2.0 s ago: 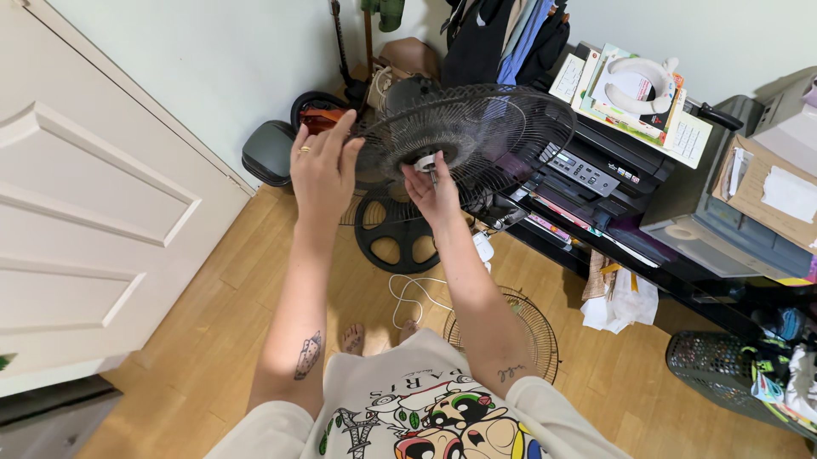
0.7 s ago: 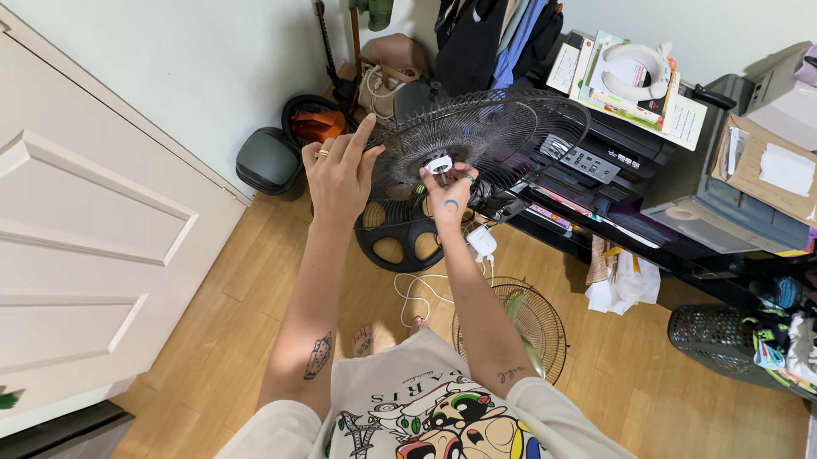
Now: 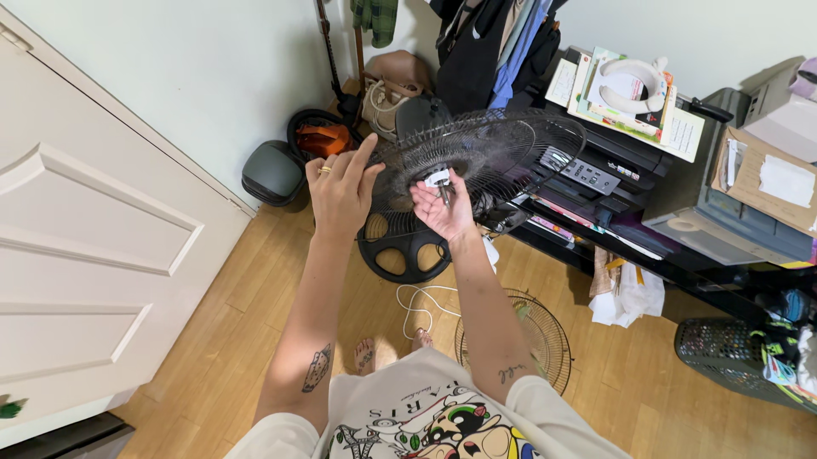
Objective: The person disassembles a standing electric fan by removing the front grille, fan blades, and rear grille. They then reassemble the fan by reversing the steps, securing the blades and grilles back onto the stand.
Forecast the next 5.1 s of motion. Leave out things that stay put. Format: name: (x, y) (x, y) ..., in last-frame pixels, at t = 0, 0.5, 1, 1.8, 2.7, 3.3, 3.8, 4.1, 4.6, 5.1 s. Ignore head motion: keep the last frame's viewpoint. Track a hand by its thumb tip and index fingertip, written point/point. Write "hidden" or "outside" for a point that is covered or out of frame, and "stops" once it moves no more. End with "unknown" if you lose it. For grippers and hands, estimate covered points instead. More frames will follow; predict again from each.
left hand: (381, 162)/(371, 135) (378, 167)/(367, 141) (375, 166)/(364, 141) (376, 174)/(365, 148) (375, 177)/(364, 151) stops
right hand: (454, 168)/(419, 185) (449, 173)/(427, 188) (433, 181)/(443, 192) (450, 178)/(443, 186) (456, 177)/(440, 184) (455, 177)/(444, 182) (441, 182)/(457, 177) (429, 183)/(451, 176) (438, 175)/(451, 179) (447, 174)/(444, 182)

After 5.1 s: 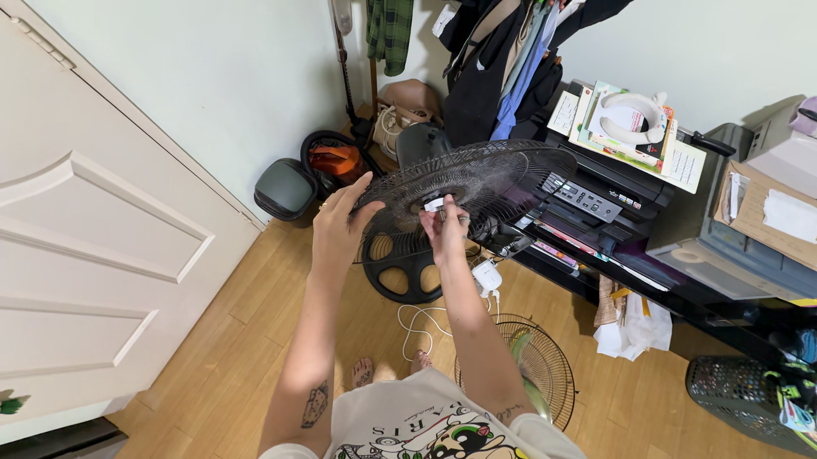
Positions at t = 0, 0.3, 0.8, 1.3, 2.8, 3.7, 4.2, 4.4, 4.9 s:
black wire rear fan grille: (439, 193) (437, 192) (440, 194) (442, 198) (446, 199) (446, 203) (455, 228) (456, 250) (495, 325)
white plastic locking nut: (435, 204) (435, 203) (436, 204) (439, 207) (442, 206) (444, 226) (459, 245) (464, 265) (500, 338)
left hand: (380, 202)/(367, 173) (366, 199)/(369, 173) (371, 200)/(372, 176) (373, 203)/(374, 179) (371, 195)/(373, 175) (369, 194)/(370, 176) (379, 229)/(381, 210) (380, 262)/(385, 242) (432, 319)/(440, 301)
right hand: (449, 198)/(446, 206) (429, 208)/(441, 206) (444, 199)/(440, 205) (436, 208)/(459, 207) (431, 216)/(449, 209) (434, 230)/(452, 219) (444, 246)/(466, 235) (452, 268)/(473, 256) (488, 341)/(507, 331)

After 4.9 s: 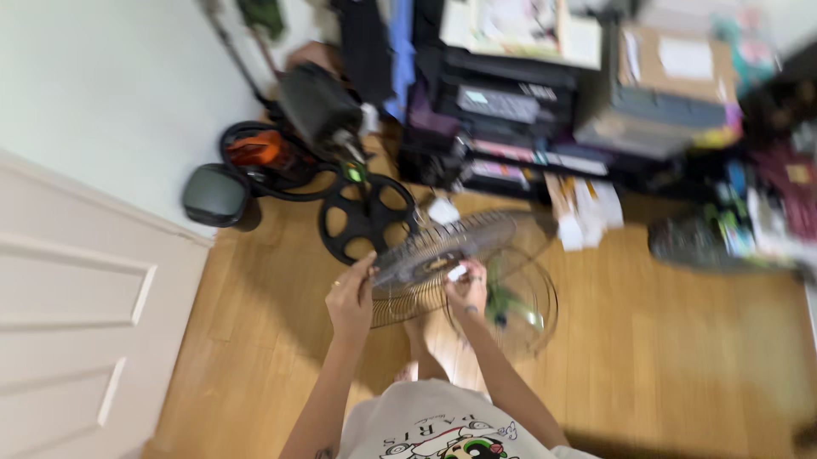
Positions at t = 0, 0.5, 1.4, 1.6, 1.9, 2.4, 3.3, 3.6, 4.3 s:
black wire rear fan grille: (440, 260) (470, 281) (492, 293) (493, 292) (493, 289) (495, 288) (492, 284) (492, 286) (502, 273)
white plastic locking nut: (456, 272) (490, 338) (500, 317) (498, 310) (494, 301) (487, 297) (484, 293) (487, 295) (523, 329)
left hand: (369, 273)/(369, 253) (405, 273)/(404, 273) (442, 283)/(442, 288) (441, 283)/(443, 287) (438, 284)/(440, 287) (444, 288)/(442, 291) (444, 300)/(442, 298) (445, 299)/(443, 295) (448, 278)/(452, 277)
right hand: (446, 278)/(460, 263) (480, 342)/(498, 335) (493, 319)/(509, 316) (493, 313)/(506, 308) (489, 305)/(502, 297) (482, 302)/(494, 291) (477, 298)/(488, 284) (483, 300)/(491, 290) (517, 329)/(531, 332)

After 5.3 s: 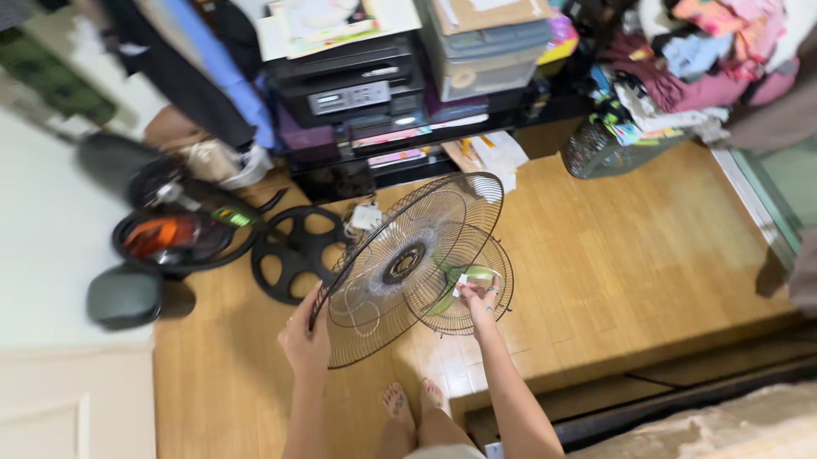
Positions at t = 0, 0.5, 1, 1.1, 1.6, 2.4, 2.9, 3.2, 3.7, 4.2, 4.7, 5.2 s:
black wire rear fan grille: (403, 263) (336, 302) (262, 271) (253, 257) (228, 225) (202, 196) (199, 195) (199, 194) (193, 193) (192, 194) (146, 192) (142, 194)
white plastic locking nut: (461, 286) (405, 287) (352, 253) (347, 243) (326, 216) (301, 184) (299, 185) (303, 187) (301, 178) (302, 182) (246, 222) (194, 201)
left hand: (323, 302)/(315, 284) (230, 403)/(210, 386) (93, 368)/(67, 352) (78, 344)/(54, 328) (61, 287)/(36, 269) (44, 272)/(12, 254) (40, 273)/(11, 251) (34, 269)/(5, 243) (18, 272)/(1, 256) (33, 256)/outside (31, 266)/(7, 259) (36, 272)/(6, 257)
right hand: (460, 286)/(496, 279) (406, 289)/(438, 262) (352, 247)/(383, 222) (345, 239)/(372, 215) (324, 212)/(344, 190) (299, 182)/(313, 162) (298, 184)/(312, 162) (303, 186)/(314, 166) (300, 177)/(309, 157) (298, 180)/(315, 156) (247, 231)/(254, 208) (185, 213)/(198, 190)

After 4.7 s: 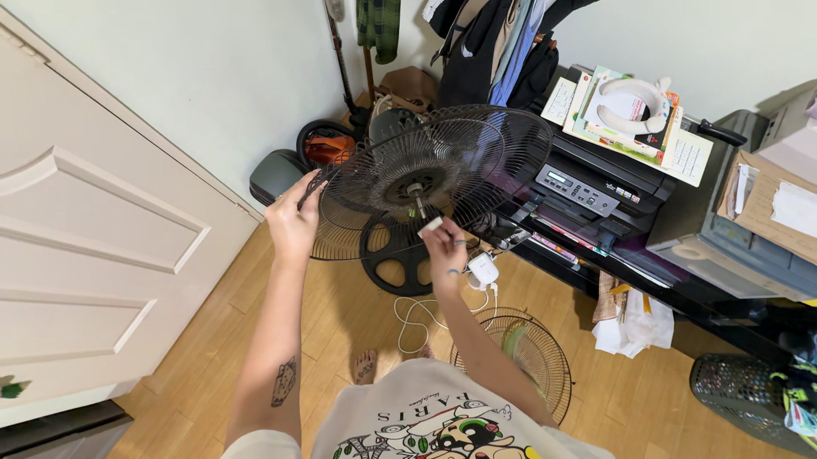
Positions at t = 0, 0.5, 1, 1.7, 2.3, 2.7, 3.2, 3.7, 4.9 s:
white plastic locking nut: (430, 227) (418, 193) (414, 191) (412, 195) (411, 193) (412, 191) (412, 192) (415, 192) (407, 195)
right hand: (428, 235)/(443, 220) (404, 196)/(428, 188) (400, 197)/(424, 188) (402, 200)/(422, 191) (398, 198)/(421, 190) (404, 191)/(421, 194) (433, 184)/(411, 195) (428, 189)/(417, 201) (401, 202)/(418, 187)

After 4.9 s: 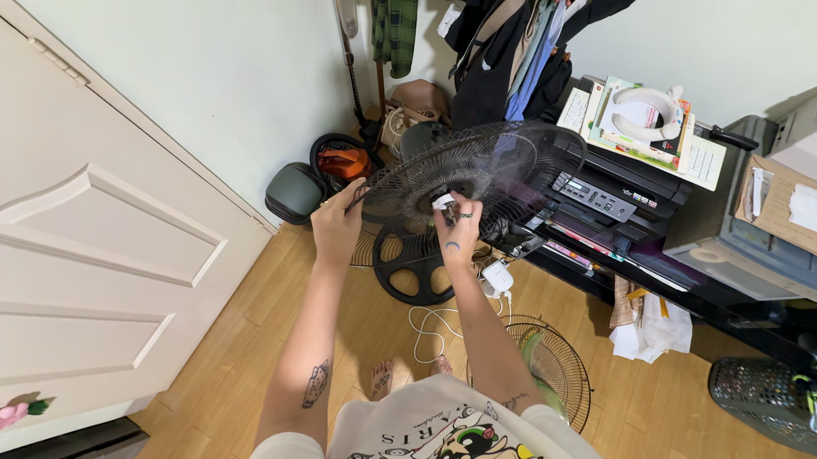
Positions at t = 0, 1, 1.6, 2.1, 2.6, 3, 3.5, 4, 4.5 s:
right hand: (436, 209)/(454, 193) (435, 214)/(469, 201) (435, 206)/(469, 194) (440, 215)/(440, 200) (431, 206)/(453, 197) (442, 215)/(439, 202) (436, 210)/(447, 197) stops

